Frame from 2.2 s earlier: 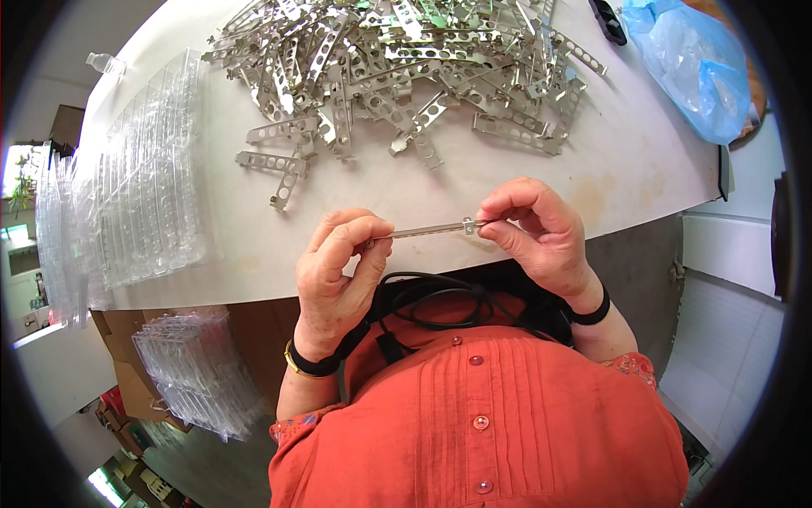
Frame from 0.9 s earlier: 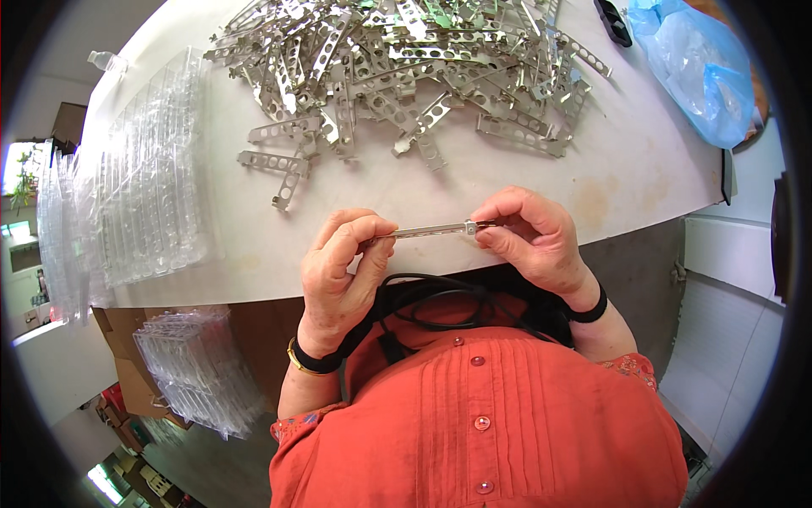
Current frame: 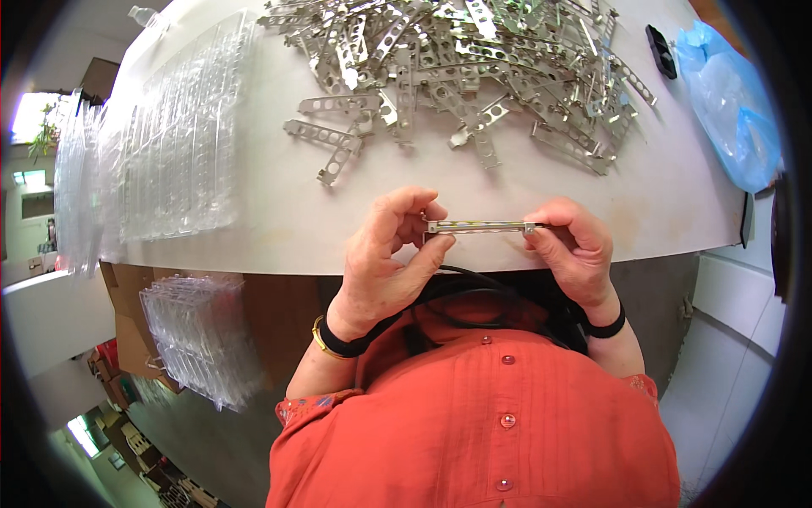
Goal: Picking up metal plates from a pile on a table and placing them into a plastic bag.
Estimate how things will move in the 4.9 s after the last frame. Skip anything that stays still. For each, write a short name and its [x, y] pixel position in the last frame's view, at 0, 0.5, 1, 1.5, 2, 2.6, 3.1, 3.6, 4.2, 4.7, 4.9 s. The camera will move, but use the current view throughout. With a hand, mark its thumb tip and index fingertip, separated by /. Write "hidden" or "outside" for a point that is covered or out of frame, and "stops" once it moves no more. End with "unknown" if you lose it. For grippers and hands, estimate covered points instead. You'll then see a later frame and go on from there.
small stack of perforated metal plates: [486, 227] [483, 229] [486, 236] [487, 231] [503, 234] [502, 243] [485, 225] [481, 224] [475, 219] [470, 214] [466, 210]
left hand: [444, 239]/[430, 194] [440, 234]/[442, 207] [437, 240]/[452, 231] [452, 239]/[466, 228] [462, 249]/[473, 244] [483, 253]/[491, 247] [475, 236]/[479, 228] [470, 235]/[475, 228] unknown
right hand: [529, 234]/[529, 225] [525, 234]/[528, 226] [522, 237]/[522, 229] [525, 229]/[525, 222] [528, 230]/[529, 226] [536, 243]/[538, 232] [670, 176]/[669, 160] [701, 132]/[706, 122] [689, 147]/[696, 136] [696, 171]/[695, 149] [696, 176]/[692, 149]

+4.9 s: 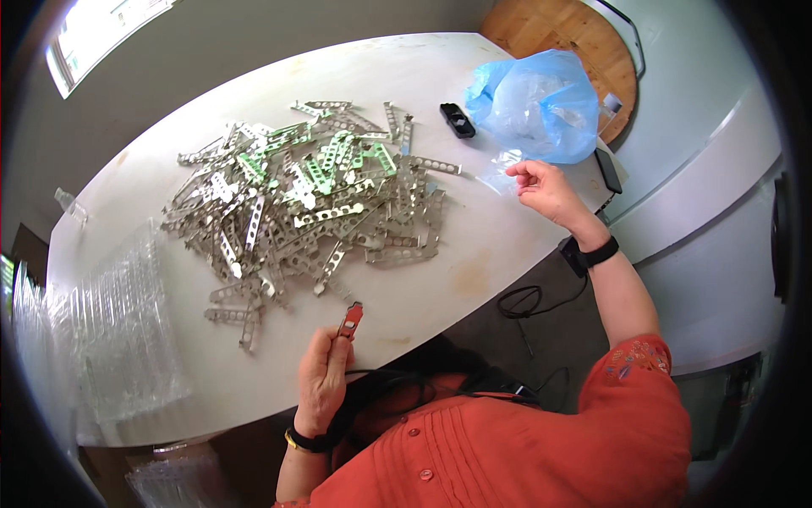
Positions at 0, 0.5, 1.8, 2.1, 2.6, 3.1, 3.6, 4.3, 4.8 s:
small stack of perforated metal plates: [346, 331] [352, 330] [356, 342] [349, 336] [335, 324] [315, 328] [336, 324] [365, 346] [327, 343]
small clear plastic bag: [500, 174] [409, 252] [398, 281] [391, 281] [400, 279] [395, 270] [400, 292] [397, 314] [388, 305]
left hand: [344, 340]/[351, 337] [348, 337]/[359, 336] [354, 349]/[356, 348] [349, 341]/[350, 343] [329, 334]/[342, 327] [309, 334]/[327, 325] [334, 331]/[348, 329] [360, 351]/[367, 349] [322, 351]/[328, 353]
right hand: [524, 194]/[511, 177] [467, 243]/[452, 243] [439, 252]/[427, 224] [430, 253]/[423, 246] [441, 219]/[446, 233] [450, 217]/[452, 235] [443, 235]/[445, 252] [405, 307]/[413, 307] [410, 288]/[419, 294]

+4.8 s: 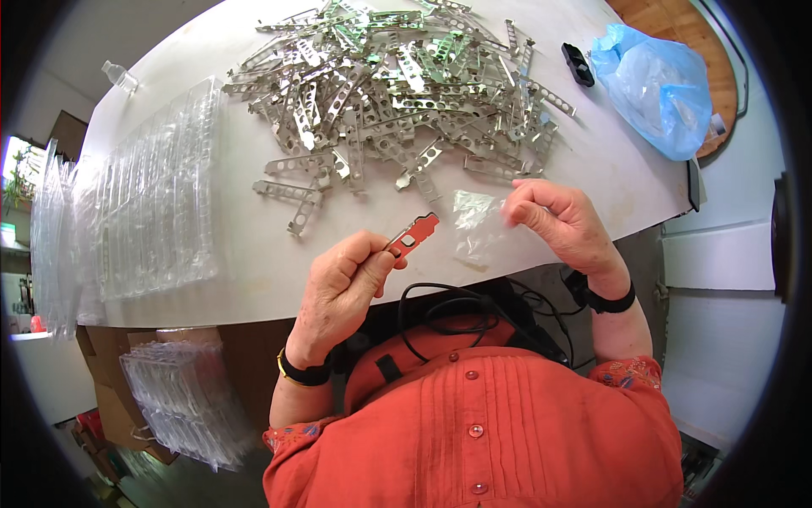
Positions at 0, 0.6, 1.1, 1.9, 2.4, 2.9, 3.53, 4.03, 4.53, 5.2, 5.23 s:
small stack of perforated metal plates: [398, 248] [404, 257] [412, 267] [431, 267] [441, 258] [442, 253] [455, 214] [460, 213] [450, 218] [441, 218] [442, 220]
small clear plastic bag: [480, 224] [497, 223] [491, 231] [495, 243] [495, 239] [496, 225] [527, 175] [509, 178] [490, 183] [462, 169] [463, 170]
left hand: [390, 256]/[395, 260] [395, 261]/[401, 269] [397, 275]/[400, 277] [416, 276]/[414, 274] [429, 267]/[424, 263] [438, 258]/[434, 188] [454, 220]/[444, 217] [455, 232]/[444, 230] [447, 238]/[451, 243] [422, 224]/[430, 251] [422, 224]/[431, 246]
right hand: [513, 212]/[516, 222] [511, 226]/[516, 227] [504, 230]/[514, 225] [499, 246]/[507, 240] [484, 246]/[488, 237] [486, 241]/[484, 234] [514, 239]/[519, 211] [468, 259]/[461, 233] [441, 265]/[441, 249] [441, 269]/[433, 254] [440, 273]/[431, 258]

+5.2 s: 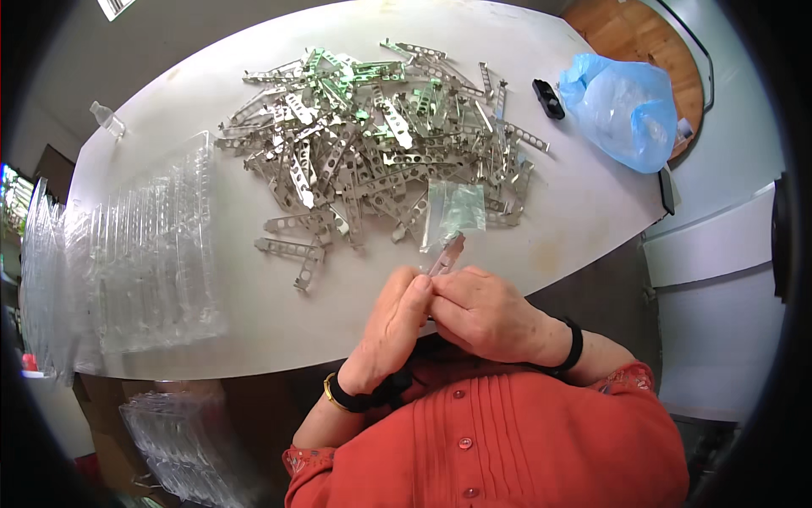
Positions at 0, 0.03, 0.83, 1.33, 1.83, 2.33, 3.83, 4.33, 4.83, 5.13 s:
small stack of perforated metal plates: [436, 269] [438, 271] [436, 274] [439, 277] [445, 281] [448, 285] [465, 302] [479, 280] [491, 284] [491, 285]
small clear plastic bag: [452, 224] [453, 224] [445, 232] [453, 241] [466, 264] [460, 270] [474, 307] [475, 289] [486, 293] [481, 295]
left hand: [420, 277]/[428, 299] [420, 276]/[429, 294] [422, 284]/[434, 297] [427, 292]/[440, 289] [437, 291]/[445, 292] [433, 296]/[438, 299] [451, 312]/[450, 310] [420, 285]/[429, 274] [460, 304]/[464, 291] [441, 293]/[447, 282]
right hand: [441, 314]/[433, 302] [440, 318]/[431, 306] [455, 306]/[466, 295] [460, 297]/[454, 298] [452, 317]/[444, 318] [468, 293]/[458, 286] [478, 298]/[478, 295] [502, 267]/[501, 265] [514, 269]/[511, 269] [511, 272]/[509, 273]

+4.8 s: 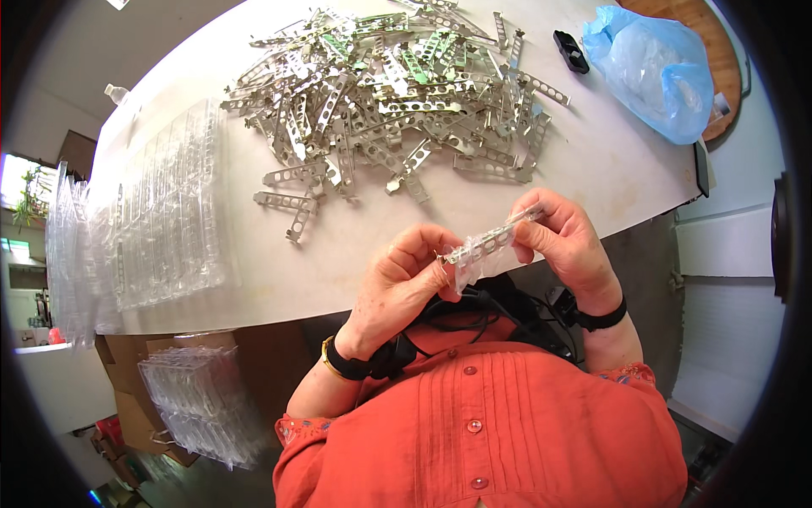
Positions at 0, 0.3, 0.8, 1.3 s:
small clear plastic bag: [483, 250] [478, 251] [466, 238] [451, 242]
left hand: [451, 259]/[459, 246] [433, 245]/[441, 234] [407, 246]/[411, 233] [387, 247]/[376, 218]

